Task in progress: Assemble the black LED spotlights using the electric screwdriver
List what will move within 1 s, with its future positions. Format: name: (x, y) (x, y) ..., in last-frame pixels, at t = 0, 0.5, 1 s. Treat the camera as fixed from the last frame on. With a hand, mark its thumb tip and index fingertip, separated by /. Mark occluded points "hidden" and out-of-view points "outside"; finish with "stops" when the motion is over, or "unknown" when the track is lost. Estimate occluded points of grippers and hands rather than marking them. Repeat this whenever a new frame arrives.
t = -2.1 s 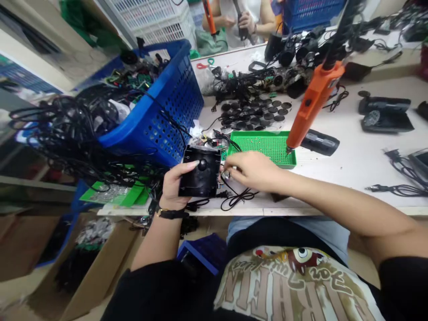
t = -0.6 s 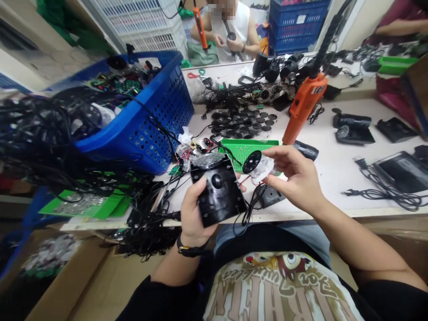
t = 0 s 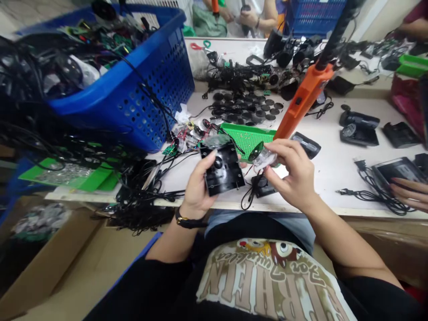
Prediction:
black spotlight housing half with clear lens: (222, 167) (216, 162) (186, 152)
wired LED motor module with black disc: (263, 157) (253, 170) (394, 166)
left hand: (215, 150)/(226, 152) (205, 150)/(219, 148) (170, 138)/(189, 133)
right hand: (267, 166)/(263, 150) (257, 180)/(252, 163) (402, 183)/(398, 149)

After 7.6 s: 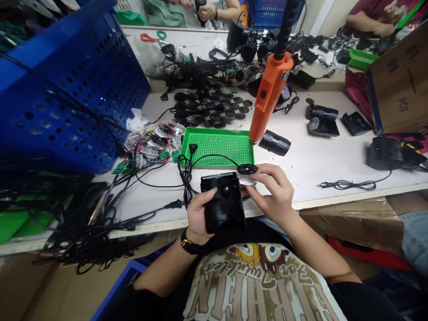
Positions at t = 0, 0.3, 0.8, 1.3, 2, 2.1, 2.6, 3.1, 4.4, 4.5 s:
black spotlight housing half with clear lens: (223, 202) (211, 196) (222, 191) (220, 191) (224, 196) (225, 198) (228, 200) (227, 194) stops
wired LED motor module with black disc: (246, 174) (239, 178) (264, 175) (225, 185) (227, 189) (226, 193) (234, 204) (235, 184) (224, 186) (223, 186)
left hand: (214, 189)/(227, 178) (207, 180)/(226, 178) (211, 173)/(228, 169) (200, 165)/(224, 160) (222, 176)/(232, 173) (224, 179)/(233, 180) (229, 187)/(238, 182) (211, 173)/(225, 165) (208, 172)/(226, 173) (207, 173)/(224, 173)
right hand: (249, 184)/(248, 179) (256, 182)/(251, 175) (273, 174)/(273, 175) (234, 178)/(237, 182) (234, 204)/(222, 211) (240, 206)/(224, 211) (237, 195)/(238, 194) (244, 177)/(243, 180) (227, 174)/(223, 176) (227, 174)/(223, 177)

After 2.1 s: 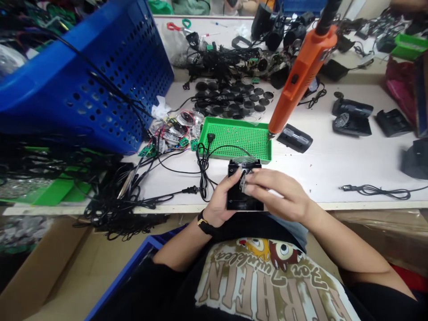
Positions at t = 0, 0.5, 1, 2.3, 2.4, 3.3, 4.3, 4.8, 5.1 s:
black spotlight housing half with clear lens: (242, 187) (245, 190) (243, 184) (243, 186) (242, 186) (243, 183) (237, 175) stops
wired LED motor module with black disc: (246, 182) (251, 194) (255, 175) (241, 176) (240, 176) (240, 176) (238, 179) stops
left hand: (243, 168)/(252, 170) (248, 177)/(255, 173) (229, 162)/(243, 155) (226, 161)/(244, 163) (225, 161)/(243, 162) (227, 159)/(243, 157) (246, 177)/(227, 150) (243, 176)/(226, 152) (243, 176)/(226, 153)
right hand: (259, 196)/(244, 199) (255, 185)/(255, 184) (265, 168)/(263, 171) (246, 164)/(241, 166) (245, 164)/(240, 166) (244, 167)/(242, 167) (252, 170)/(237, 169) (253, 168)/(239, 164) (253, 170)/(240, 161)

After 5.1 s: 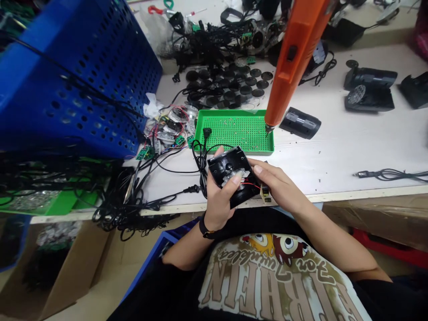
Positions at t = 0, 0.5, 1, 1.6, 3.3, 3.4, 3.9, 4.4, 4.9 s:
black spotlight housing half with clear lens: (233, 175) (236, 174) (237, 174) (236, 173) (220, 161) (220, 161) (220, 161) (212, 159) (150, 171)
wired LED motor module with black disc: (235, 177) (239, 180) (238, 179) (237, 175) (220, 162) (220, 162) (222, 164) (213, 164) (156, 179)
left hand: (239, 174)/(221, 149) (244, 178)/(226, 151) (245, 175)/(228, 154) (242, 173)/(225, 149) (203, 150)/(206, 135) unknown
right hand: (251, 166)/(236, 157) (251, 173)/(237, 157) (247, 172)/(239, 162) (247, 164)/(235, 156) (248, 170)/(237, 173) (245, 172)/(242, 178) (238, 174)/(240, 181) (249, 177)/(243, 155) (244, 174)/(234, 178)

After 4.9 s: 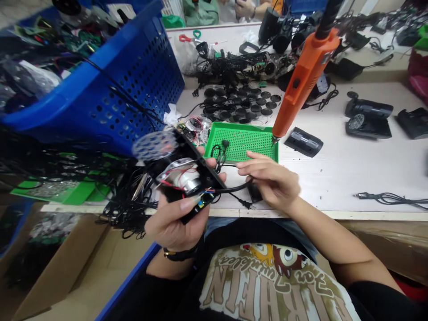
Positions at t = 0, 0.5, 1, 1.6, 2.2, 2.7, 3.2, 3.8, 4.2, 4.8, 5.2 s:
black spotlight housing half with clear lens: (179, 169) (209, 166) (206, 171) (216, 171) (212, 170) (210, 171) (212, 170) (223, 166) (230, 165) (232, 166) (233, 171)
wired LED motor module with black disc: (183, 177) (211, 167) (213, 172) (219, 173) (218, 173) (217, 174) (219, 173) (225, 167) (230, 166) (233, 167) (234, 173)
black curved housing cover half: (303, 142) (303, 142) (303, 142) (303, 142) (303, 142) (303, 142) (303, 142) (303, 142) (303, 142) (304, 140) (310, 150)
left hand: (202, 192)/(189, 154) (227, 176)/(191, 146) (231, 178)/(178, 155) (233, 184)/(202, 153) (236, 181)/(190, 150) (236, 181)/(182, 152) (237, 181)/(190, 150) (237, 179)/(215, 145) (237, 178)/(224, 146) (234, 176)/(224, 150) (209, 161)/(225, 148)
right hand: (254, 182)/(245, 184) (247, 170)/(243, 168) (241, 176)/(243, 183) (245, 184)/(248, 189) (247, 184)/(238, 175) (247, 181)/(236, 177) (248, 183)/(236, 178) (255, 183)/(242, 177) (278, 165)/(273, 159) (305, 149)/(311, 130) (326, 145)/(313, 134)

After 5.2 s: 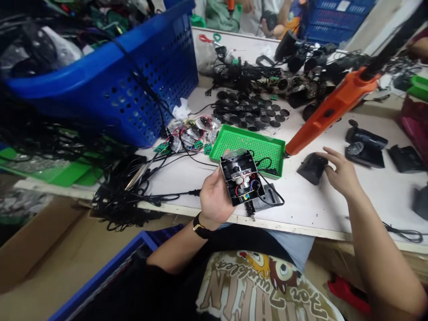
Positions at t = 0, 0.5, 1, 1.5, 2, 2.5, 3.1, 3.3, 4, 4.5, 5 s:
black spotlight housing half with clear lens: (241, 177) (238, 177) (239, 179) (241, 178) (250, 185) (243, 185) (240, 185) (237, 183) (229, 167) (230, 169) (236, 183)
wired LED motor module with black disc: (242, 179) (238, 180) (239, 181) (244, 179) (252, 190) hidden hidden hidden hidden hidden hidden
black curved housing cover half: (312, 168) (312, 164) (312, 165) (302, 170) (279, 183) (261, 189) (253, 190) (250, 187) (239, 164) (238, 167) (246, 181)
left hand: (221, 164)/(236, 152) (216, 162)/(233, 150) (218, 165)/(230, 149) (219, 169)/(230, 150) (231, 183)/(233, 156) (238, 193)/(234, 157) (262, 202)/(230, 156) (267, 207)/(230, 158) (238, 154)/(243, 153) (247, 158)/(243, 144) (262, 183)/(244, 158)
right hand: (327, 165)/(316, 153) (302, 168)/(316, 155) (306, 173)/(316, 156) unknown

